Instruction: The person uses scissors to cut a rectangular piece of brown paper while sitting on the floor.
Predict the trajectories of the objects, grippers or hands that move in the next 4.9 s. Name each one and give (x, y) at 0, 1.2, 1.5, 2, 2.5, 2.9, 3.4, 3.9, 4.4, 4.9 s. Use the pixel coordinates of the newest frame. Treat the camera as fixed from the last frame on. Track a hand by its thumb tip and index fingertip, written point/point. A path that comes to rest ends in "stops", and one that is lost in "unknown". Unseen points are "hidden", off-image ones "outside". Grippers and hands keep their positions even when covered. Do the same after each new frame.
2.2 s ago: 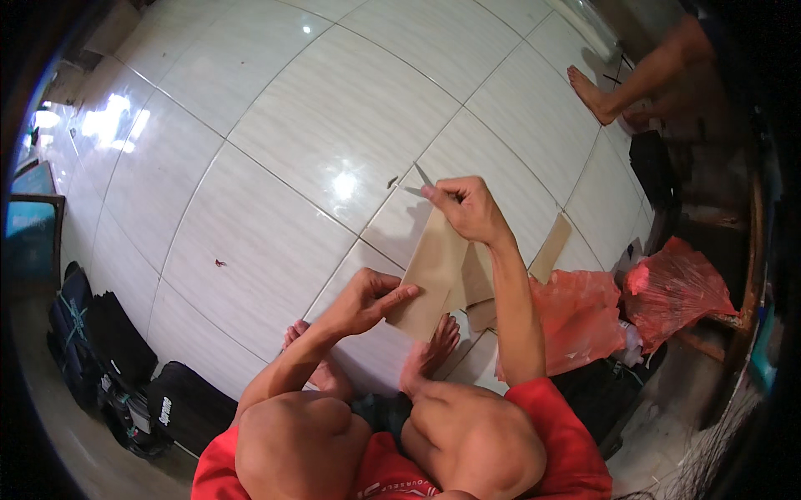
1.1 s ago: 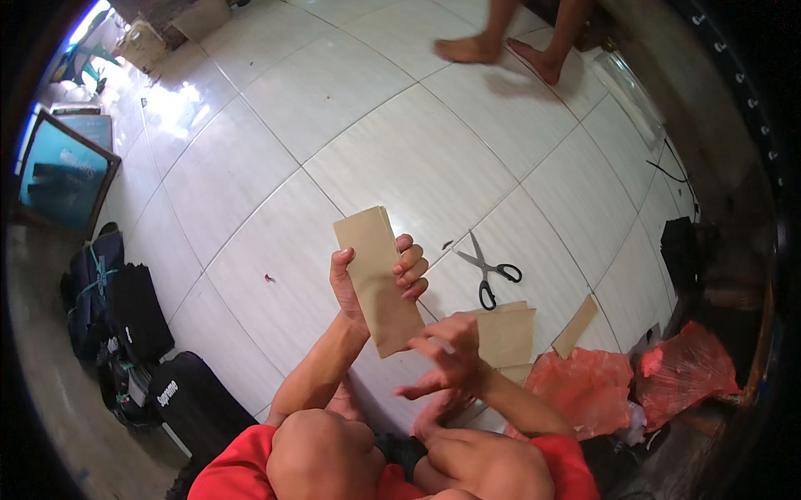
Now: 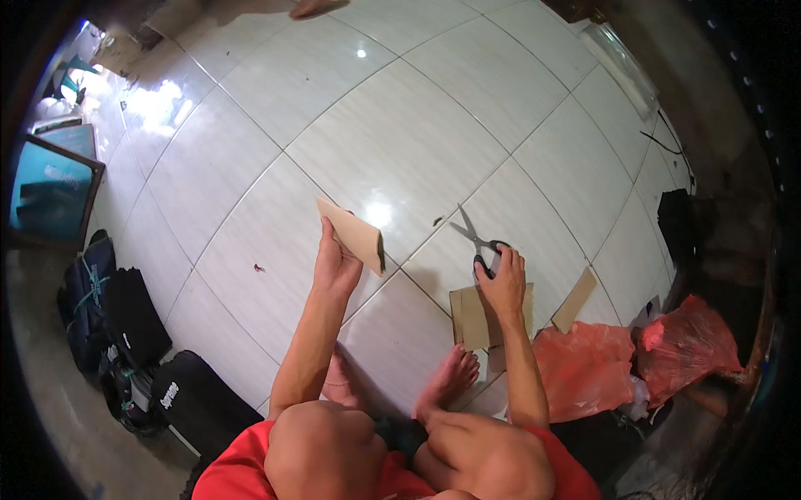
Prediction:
black-handled scissors: (479, 244) (478, 266) (452, 321) (417, 330) (411, 321) (391, 323) stops
folded brown paper: (354, 235) (324, 237) (328, 237) (329, 237) (341, 242) (341, 239) (338, 240) (342, 239) (337, 240) (346, 244)
left hand: (320, 218)/(343, 211) (308, 217)/(317, 214) (309, 216)/(320, 213) (304, 217)/(320, 214) (304, 209)/(332, 210) (314, 206)/(332, 202) (311, 209)/(329, 209) (313, 213)/(330, 219) stops
right hand: (482, 264)/(498, 248) (482, 278)/(474, 282) (514, 336)/(446, 337) (476, 379)/(412, 359) (453, 367)/(408, 356) (407, 377)/(393, 352) (399, 384)/(388, 352) (392, 381)/(389, 351) (390, 378)/(392, 361) (394, 371)/(392, 361)

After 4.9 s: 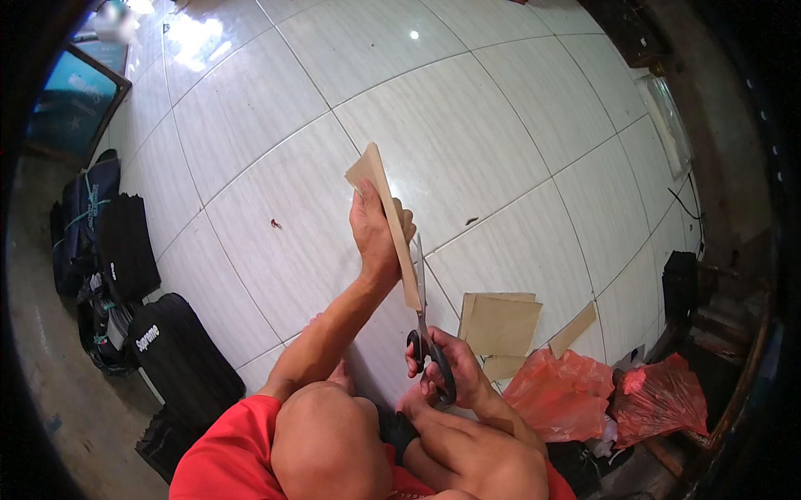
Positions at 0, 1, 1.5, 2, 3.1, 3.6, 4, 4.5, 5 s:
black-handled scissors: (423, 320) (432, 324) (432, 328) (431, 329) (437, 325) (444, 312) stops
folded brown paper: (393, 222) (409, 239) (414, 245) (419, 246) (426, 262) (429, 252) stops
left hand: (366, 180)/(382, 191) (386, 192)/(401, 211) (391, 196)/(407, 216) (419, 189)/(426, 209) (432, 211)/(430, 225) (409, 195)/(423, 218) (399, 198)/(420, 220) (408, 205)/(427, 224) (402, 208)/(425, 230)
right hand: (418, 365)/(412, 353) (430, 371)/(413, 355) (422, 375)/(413, 355) (418, 348)/(426, 333) (417, 362)/(426, 344) (439, 361)/(433, 344) (443, 358)/(438, 342) (433, 356)/(435, 341) (428, 352)/(426, 336)

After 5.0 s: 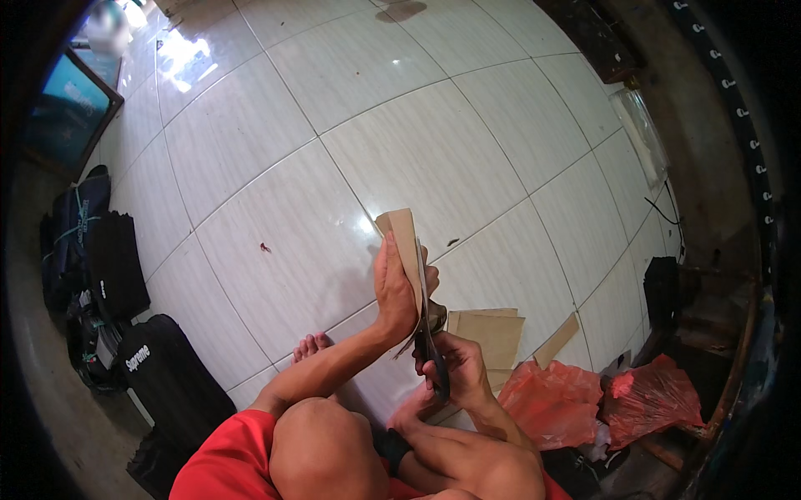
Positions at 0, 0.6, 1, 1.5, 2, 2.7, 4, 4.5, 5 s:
black-handled scissors: (428, 325) (427, 321) (421, 324) (427, 326) (433, 311) (460, 243) stops
folded brown paper: (411, 269) (411, 269) (406, 268) (406, 275) (408, 274) (417, 259) (474, 329) (476, 329) (467, 329)
flat brown paper sheets: (487, 336) (487, 336) (487, 336) (487, 336) (487, 336) (487, 336) (489, 359) (490, 369) (501, 378)
left hand: (388, 232)/(410, 252) (390, 242)/(413, 260) (383, 246)/(407, 264) (379, 253)/(405, 268) (388, 253)/(408, 268) (400, 239)/(408, 243) (439, 328)/(449, 305) (440, 314)/(443, 308) (430, 320)/(449, 309)
right hand: (416, 367)/(414, 352) (427, 366)/(408, 351) (415, 370)/(406, 352) (434, 371)/(407, 352) (442, 359)/(413, 347) (421, 289)/(427, 278) (506, 356)/(516, 346) (521, 367)/(528, 359) (490, 328)/(494, 307)

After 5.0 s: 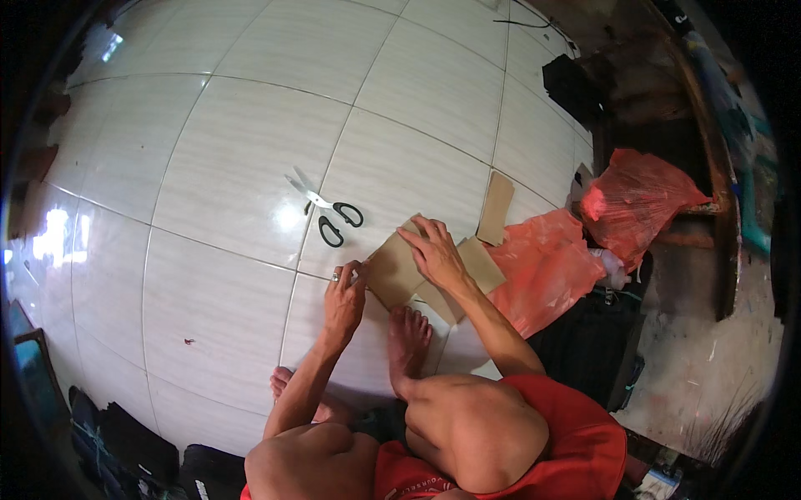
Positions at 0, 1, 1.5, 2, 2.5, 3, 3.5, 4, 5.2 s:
folded brown paper: (396, 269) (396, 262) (404, 265) (331, 267) (305, 266) (310, 275) (300, 273) (299, 272) (313, 282)
left hand: (357, 285)/(365, 264) (359, 286)/(362, 260) (360, 271)/(365, 261) (312, 265)/(319, 252) (301, 262)/(308, 242) (287, 256)/(303, 242) (264, 252)/(284, 235) (263, 248)/(282, 237) (261, 258)/(266, 249)
right hand: (417, 251)/(405, 231) (415, 253)/(409, 242) (427, 241)/(423, 232) (365, 272)/(355, 257) (344, 289)/(319, 264) (340, 303)/(330, 258) (331, 292)/(333, 282) (329, 303)/(330, 287) (353, 276)/(349, 262)

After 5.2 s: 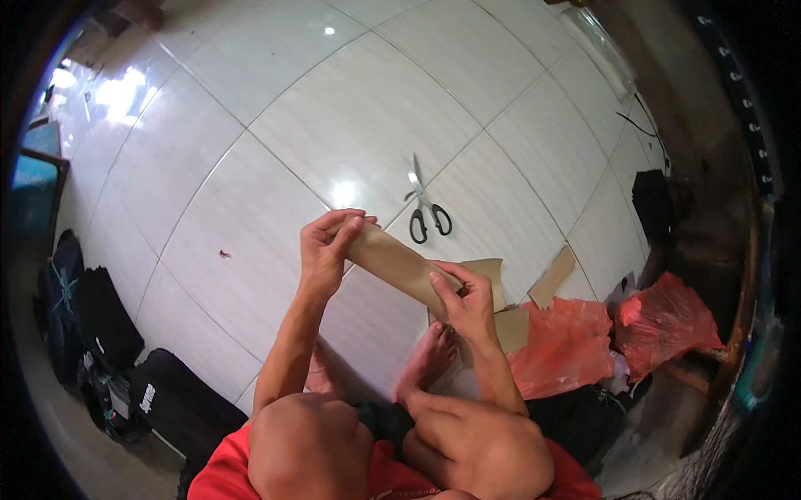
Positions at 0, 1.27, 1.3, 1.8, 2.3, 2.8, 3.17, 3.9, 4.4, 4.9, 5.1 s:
folded brown paper: (396, 264) (400, 267) (400, 268) (404, 284) (405, 280) (411, 280) (413, 262) (420, 242) (386, 208) (370, 210) (362, 214)
left hand: (362, 218)/(367, 212) (352, 233)/(351, 228) (355, 235)/(353, 231) (397, 246)/(393, 239) (392, 235)/(389, 237) (403, 232)/(399, 243) (405, 244)/(399, 259) (402, 260)/(399, 283) (376, 237)/(387, 251) (324, 235)/(382, 223) (316, 245)/(367, 227)
right hand: (433, 277)/(432, 263) (448, 269)/(447, 262) (448, 270)/(448, 262) (405, 265)/(417, 263) (424, 247)/(426, 258) (428, 216)/(422, 230) (433, 192)/(429, 216) (442, 187)/(444, 206) (424, 232)/(425, 230) (390, 283)/(398, 263) (386, 289)/(387, 253)

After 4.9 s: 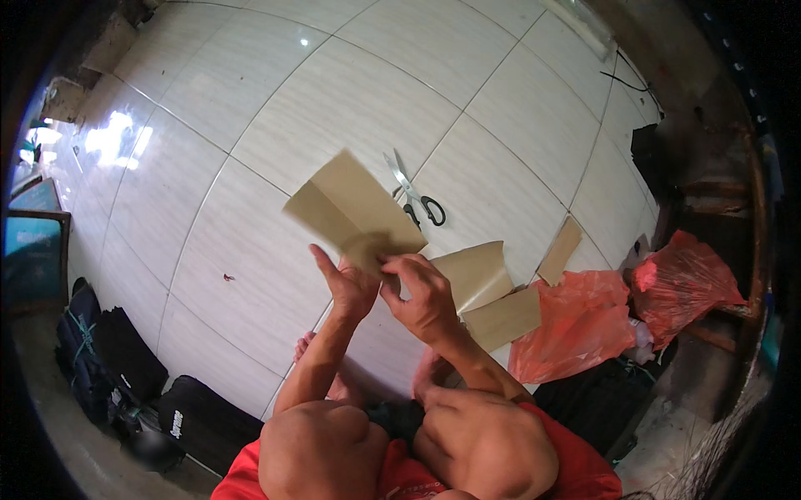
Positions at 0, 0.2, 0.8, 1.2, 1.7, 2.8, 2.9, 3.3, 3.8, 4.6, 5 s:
folded brown paper: (355, 214) (349, 219) (348, 226) (370, 214) (376, 218) (384, 221) (385, 222) (382, 253) stops
left hand: (315, 245)/(372, 224) (309, 256)/(359, 231) (395, 272)/(372, 232) (388, 247)/(375, 215) (383, 244)/(379, 218) (406, 262)/(394, 226) (402, 260)/(391, 224) (371, 204)/(373, 196) (361, 199)/(366, 200) (367, 201)/(370, 204) (369, 196)/(376, 203)
right hand: (386, 283)/(389, 263) (383, 289)/(377, 255) (385, 274)/(384, 254) (395, 259)/(405, 251) (412, 261)/(413, 251) (413, 232)/(419, 232) (412, 234)/(415, 235) (405, 246)/(409, 253) (399, 250)/(399, 253) (389, 232)/(397, 239) (393, 230)/(398, 242)

